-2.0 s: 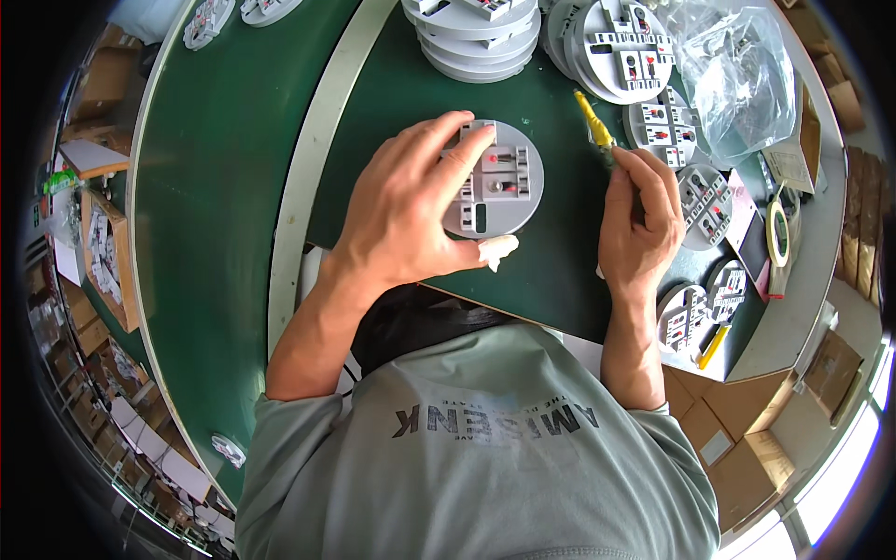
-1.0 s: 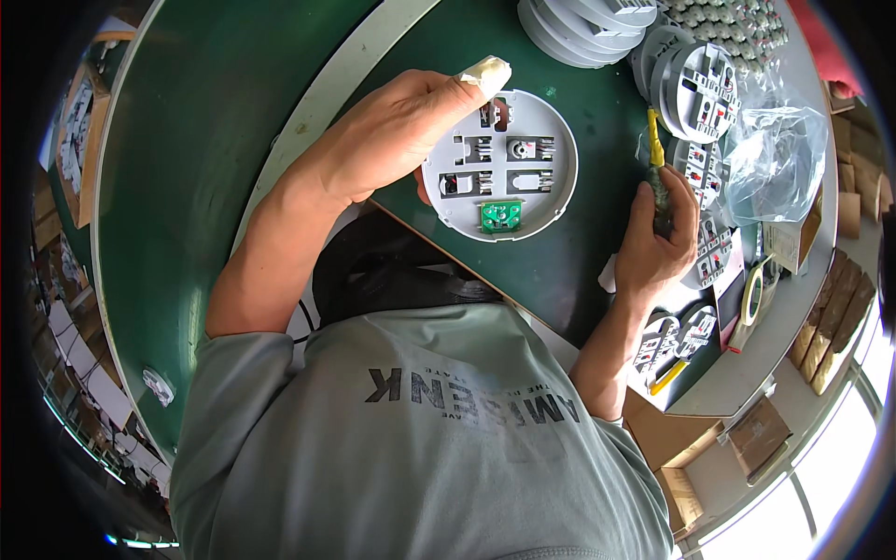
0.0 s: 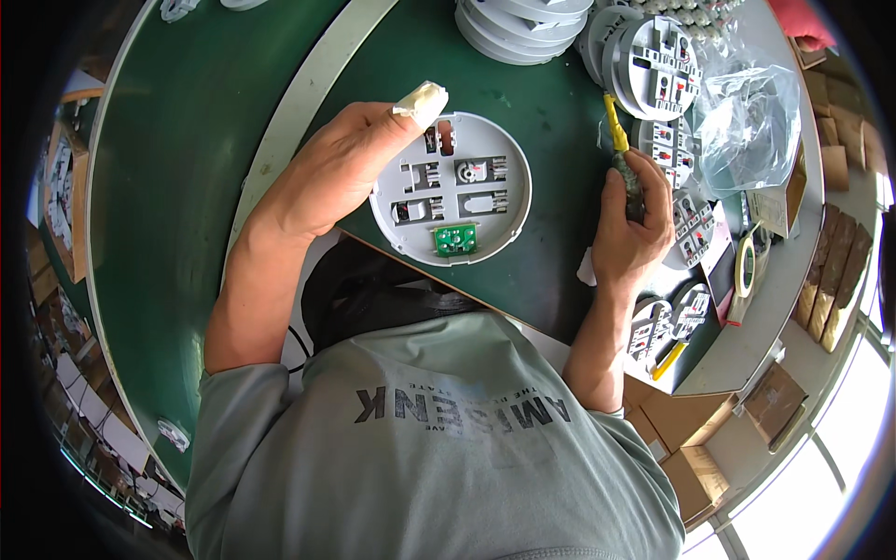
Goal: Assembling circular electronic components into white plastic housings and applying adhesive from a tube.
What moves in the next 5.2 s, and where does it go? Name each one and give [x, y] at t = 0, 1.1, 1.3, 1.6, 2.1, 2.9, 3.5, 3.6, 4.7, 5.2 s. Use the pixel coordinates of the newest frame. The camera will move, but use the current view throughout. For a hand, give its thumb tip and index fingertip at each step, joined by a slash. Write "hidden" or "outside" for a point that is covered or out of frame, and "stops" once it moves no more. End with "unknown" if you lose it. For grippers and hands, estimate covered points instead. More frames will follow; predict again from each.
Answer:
round white plastic housing: [451, 189] [134, 130] [128, 142] [125, 236] stops
round white plastic housing: hidden [225, 9] [225, 9] [225, 9] [296, 64] [434, 115] [439, 113] [448, 116] [466, 89] [475, 89]
taped tool with yellow tip: [626, 168] [629, 167] [631, 166] [630, 167] [590, 182] stops
left hand: [420, 106]/[440, 158] [172, 142]/[151, 129] [191, 129]/[167, 111] [207, 36]/[194, 16] [259, 47]/[259, 47] [471, 142]/[456, 67] [467, 176]/[448, 73] [470, 182]/[460, 79] [443, 169]/[429, 46] [449, 163]/[435, 44]
right hand: [615, 174]/[628, 153] [621, 173]/[631, 153] [624, 174]/[635, 154] [623, 171]/[633, 153] [653, 206]/[665, 177] [735, 87]/[735, 81] [724, 89]/[728, 87] [725, 96]/[729, 95] [478, 147]/[472, 111] outside

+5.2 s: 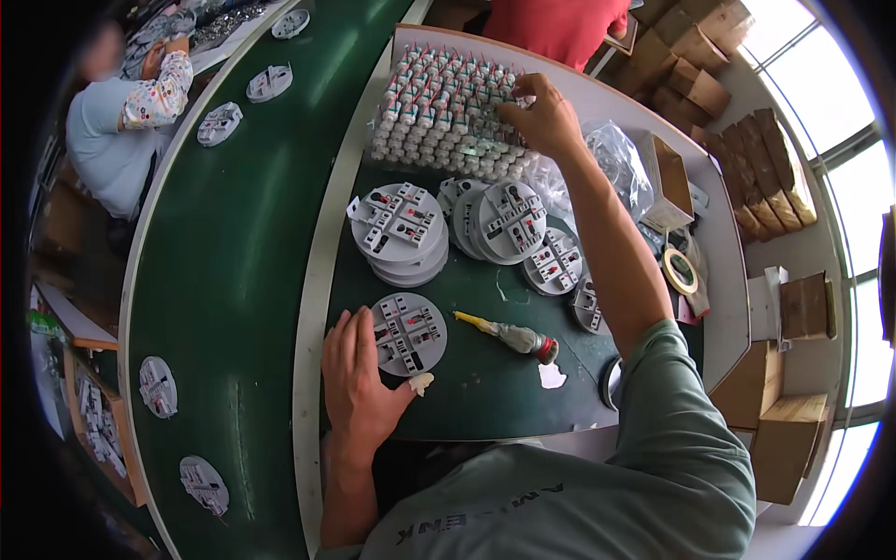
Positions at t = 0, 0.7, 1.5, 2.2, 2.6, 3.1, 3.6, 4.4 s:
round white plastic housing: [406, 333] [413, 338] [404, 342] [391, 352] [391, 347] [392, 345] [398, 338] [400, 324]
taped tool with yellow tip: [511, 336] [511, 336] [511, 336] [538, 330] [415, 368] [462, 329] [521, 299] [503, 293]
small white component with red wires: [510, 106] [434, 351] [387, 368] [380, 361] [381, 358] [383, 355] [384, 349] [387, 341]
left hand: [418, 378]/[365, 310] [408, 376]/[368, 298] [406, 374]/[368, 306] [403, 382]/[352, 310] [399, 370]/[352, 308] [400, 374]/[356, 305] [402, 371]/[359, 301] [411, 359]/[369, 290]
right hand: [504, 105]/[519, 83] [432, 350]/[405, 339] [406, 372]/[386, 368] [485, 347]/[492, 314] [386, 378]/[370, 363] [421, 350]/[419, 328] [487, 325]/[505, 285] [421, 337]/[419, 326]

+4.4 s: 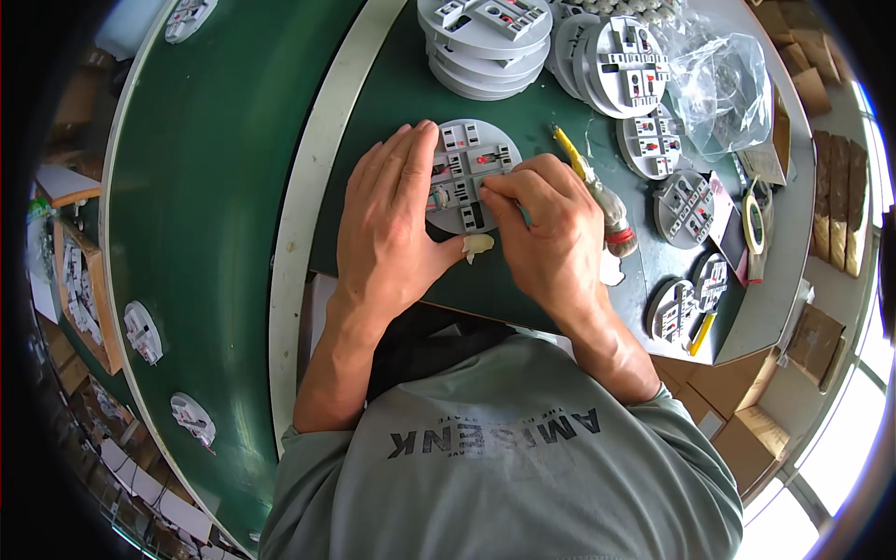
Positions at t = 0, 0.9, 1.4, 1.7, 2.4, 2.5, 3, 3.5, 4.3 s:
round white plastic housing: [469, 175] [483, 160] [489, 171] [479, 250] [437, 160] [438, 162] [433, 160] stops
left hand: [465, 229]/[433, 120] [473, 226]/[454, 112] [490, 252]/[488, 131] [460, 323]/[484, 218] [408, 126]/[417, 125] stops
right hand: [490, 200]/[493, 183] [650, 41]/[662, 46] [727, 84]/[724, 76] [685, 131]/[676, 115] [652, 118]/[642, 111] [640, 119]/[630, 110] [632, 114]/[614, 102] [644, 116]/[630, 108] [659, 118]/[636, 117]

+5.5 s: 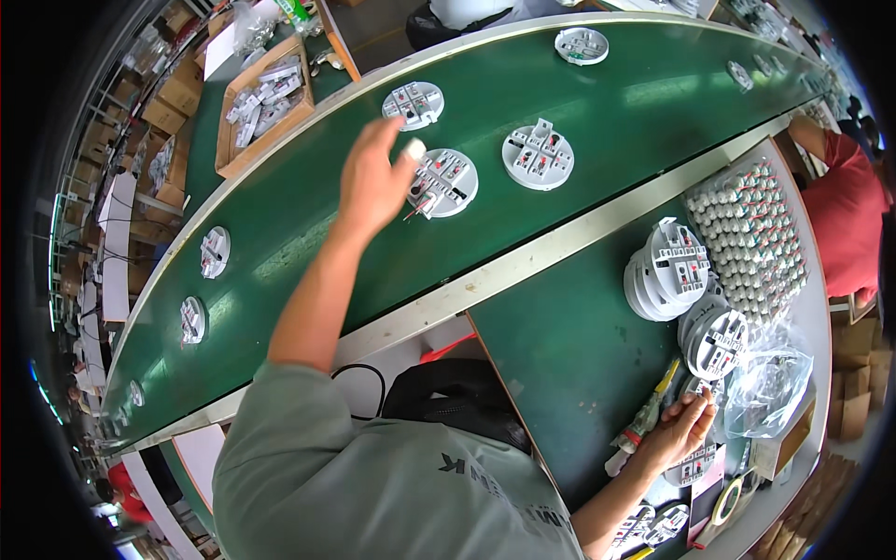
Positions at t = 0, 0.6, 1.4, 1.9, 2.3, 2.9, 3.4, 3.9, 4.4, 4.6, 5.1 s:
round white plastic housing: [538, 155] [538, 155] [574, 325] [608, 326] [614, 329] [612, 321] [610, 319] [609, 327] [611, 318] [611, 314] [616, 307]
small white component with red wires: hidden hidden hidden hidden hidden [761, 245] [603, 396] [576, 333] [575, 326] [574, 323] [572, 317]
left hand: [413, 151]/[401, 120] [462, 117]/[457, 89] [540, 290]/[552, 278] [555, 360]/[589, 286] [550, 365]/[586, 292] [561, 367]/[595, 290] [553, 360]/[598, 280] [550, 349]/[600, 276] [554, 345]/[601, 282] stops
right hand: [703, 399]/[702, 388] [699, 398]/[697, 387] [695, 399]/[698, 387] [598, 353]/[609, 342] [590, 357]/[605, 338] [755, 249]/[772, 239] [598, 408]/[616, 379] [581, 348]/[585, 328] [575, 343]/[579, 321] stops

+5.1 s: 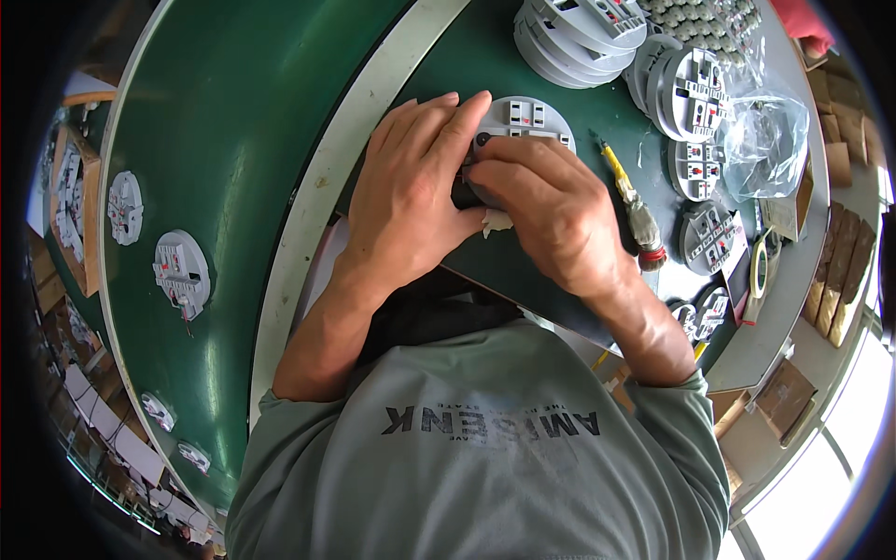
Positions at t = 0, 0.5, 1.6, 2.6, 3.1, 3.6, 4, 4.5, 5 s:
round white plastic housing: [519, 151] [520, 151] [521, 133] [548, 119] [546, 108] [544, 105] [550, 115] [577, 140] [548, 126]
taped tool with yellow tip: [636, 210] [636, 210] [640, 157] [663, 175] stops
small white component with red wires: [472, 174] [489, 168] [491, 147] hidden hidden [528, 107] [533, 116] hidden hidden
left hand: [484, 204]/[488, 95] [490, 214]/[483, 84] [486, 184]/[491, 75] [535, 138]/[551, 119] [544, 119]/[551, 107] [448, 85]/[448, 49] [474, 116]/[487, 79] [539, 159]/[573, 132] [519, 97]/[509, 96]
right hand: [496, 195]/[480, 174] [629, 235]/[652, 190] [589, 148]/[631, 119] [561, 191]/[614, 121] [517, 155]/[590, 70] [520, 157]/[587, 70] [531, 164]/[592, 86] [574, 181]/[598, 110] [782, 142]/[777, 131]

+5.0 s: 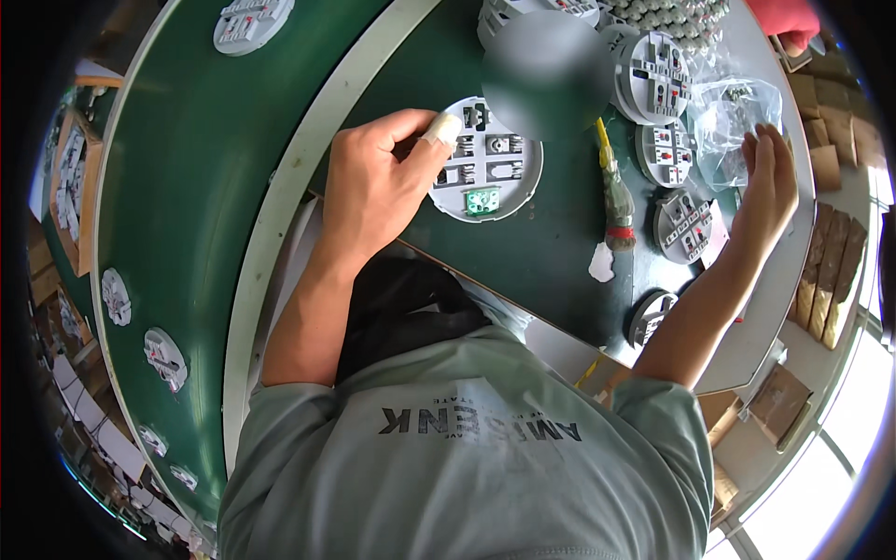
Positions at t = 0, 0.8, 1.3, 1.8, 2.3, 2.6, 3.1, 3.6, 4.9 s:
round white plastic housing: [483, 158] [484, 155] [483, 155] [455, 87] [425, 23] outside outside stops
round white plastic housing: [252, 22] [252, 22] [252, 22] [252, 22] [252, 22] [252, 22] [254, 48] [497, 111] [504, 120]
right hand: [767, 137]/[762, 124] [718, 75]/[727, 79] [688, 158]/[677, 130] [599, 101]/[579, 94] [612, 118]/[593, 105] [611, 104]/[592, 90] [560, 115]/[562, 101] [569, 114]/[579, 97] outside

